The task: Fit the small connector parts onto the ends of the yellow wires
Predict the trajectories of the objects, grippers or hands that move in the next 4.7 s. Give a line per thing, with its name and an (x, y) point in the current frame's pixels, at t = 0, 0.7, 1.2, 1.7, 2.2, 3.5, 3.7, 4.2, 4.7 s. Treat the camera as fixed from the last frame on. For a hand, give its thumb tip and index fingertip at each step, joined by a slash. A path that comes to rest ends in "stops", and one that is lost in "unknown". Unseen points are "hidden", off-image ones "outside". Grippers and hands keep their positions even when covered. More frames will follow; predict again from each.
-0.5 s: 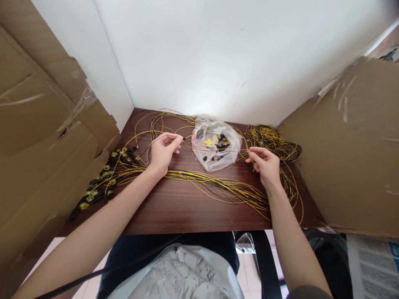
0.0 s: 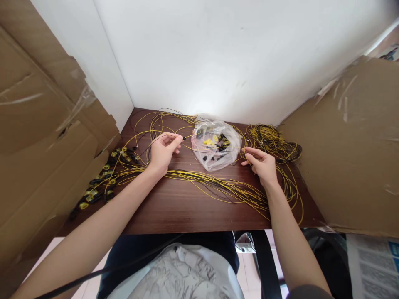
right hand: (245, 154)/(244, 148) (251, 153)/(250, 146) (250, 150)/(250, 143) (261, 146)/(252, 147) (248, 153)/(245, 151) (243, 157)/(241, 156) (244, 156)/(241, 155) (249, 153)/(246, 151) (270, 132)/(263, 132)

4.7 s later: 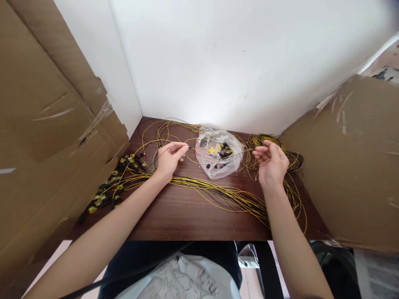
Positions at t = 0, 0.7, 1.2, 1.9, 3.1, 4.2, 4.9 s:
small black connector part: (188, 147) (198, 155) (201, 158) (200, 156) (199, 157) (200, 159) (200, 160)
yellow and black wire pair: (217, 160) (195, 156) (196, 158) (203, 152) (207, 154) (201, 156) (196, 157)
left hand: (190, 148)/(188, 147) (198, 156)/(197, 154) (200, 159)/(202, 157) (200, 157)/(200, 156) (199, 157)/(200, 156) (200, 156)/(198, 159) (195, 152)/(195, 158)
right hand: (272, 143)/(265, 143) (199, 161)/(199, 161) (203, 160)/(200, 165) (213, 154)/(210, 160) (228, 148)/(221, 155) (205, 162)/(203, 162) (203, 163)/(204, 165)

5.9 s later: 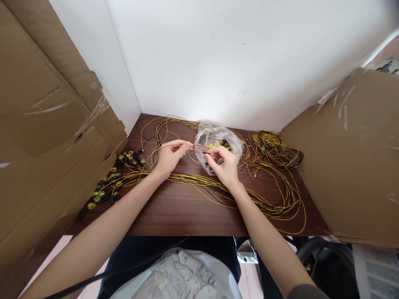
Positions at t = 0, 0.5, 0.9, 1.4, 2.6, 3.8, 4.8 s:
small black connector part: (205, 153) (199, 157) (218, 147) (223, 146) (201, 156) (213, 149) (202, 158)
yellow and black wire pair: (197, 149) (196, 156) (200, 145) (199, 140) (197, 154) (203, 149) (197, 157)
left hand: (191, 144)/(192, 146) (198, 153)/(197, 162) (188, 141)/(189, 148) (182, 135)/(184, 142) (200, 157)/(201, 156) (197, 150)/(195, 151) (202, 160)/(200, 159)
right hand: (209, 155)/(207, 155) (204, 159)/(203, 159) (222, 149)/(220, 148) (226, 147)/(225, 145) (205, 160)/(202, 156) (216, 154)/(215, 150) (204, 162)/(200, 159)

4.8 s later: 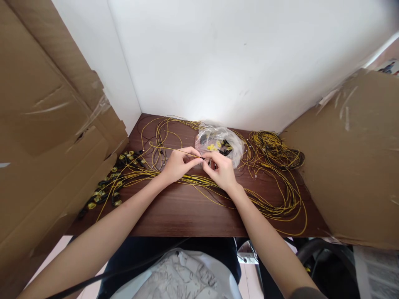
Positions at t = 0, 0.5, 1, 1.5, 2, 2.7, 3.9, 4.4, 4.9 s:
small black connector part: (203, 159) (202, 157) (208, 154) (201, 157) (201, 155) (201, 157) (201, 154) (198, 152) (195, 149)
left hand: (203, 160)/(201, 159) (200, 156)/(198, 159) (195, 147)/(193, 152) (200, 156)/(200, 155) (200, 156)/(200, 154) (201, 159)/(201, 158) (200, 156)/(199, 154) (199, 155)/(198, 152) (197, 152)/(196, 149)
right hand: (204, 162)/(201, 159) (205, 161)/(202, 158) (210, 157)/(207, 155) (204, 161)/(200, 156) (206, 160)/(203, 160) (205, 160)/(203, 163) (205, 161)/(203, 158) (209, 157)/(207, 157) (211, 155)/(210, 157)

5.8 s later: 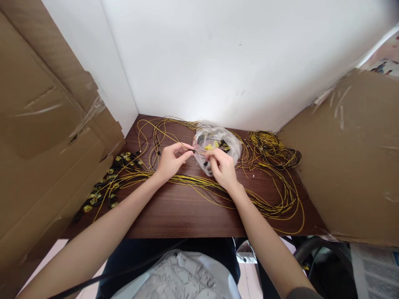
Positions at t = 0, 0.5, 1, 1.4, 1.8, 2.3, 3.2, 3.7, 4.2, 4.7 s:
small black connector part: (194, 151) (194, 151) (194, 152) (195, 152) (197, 154) (199, 157) (196, 154) (199, 159) (198, 157) (196, 155)
left hand: (195, 153)/(194, 150) (195, 152)/(194, 150) (194, 153)/(194, 150) (195, 154)/(195, 151) (196, 157)/(196, 154) (198, 159)/(199, 157) (196, 156)/(196, 153) (198, 160)/(199, 159) (198, 160)/(198, 158) (196, 158)/(196, 155)
right hand: (212, 157)/(203, 158) (204, 160)/(203, 161) (206, 157)/(204, 159) (203, 160)/(198, 154) (205, 158)/(202, 161) (201, 161)/(200, 163) (204, 159)/(204, 162) (202, 160)/(202, 164) (202, 160)/(201, 162) (206, 158)/(205, 162)

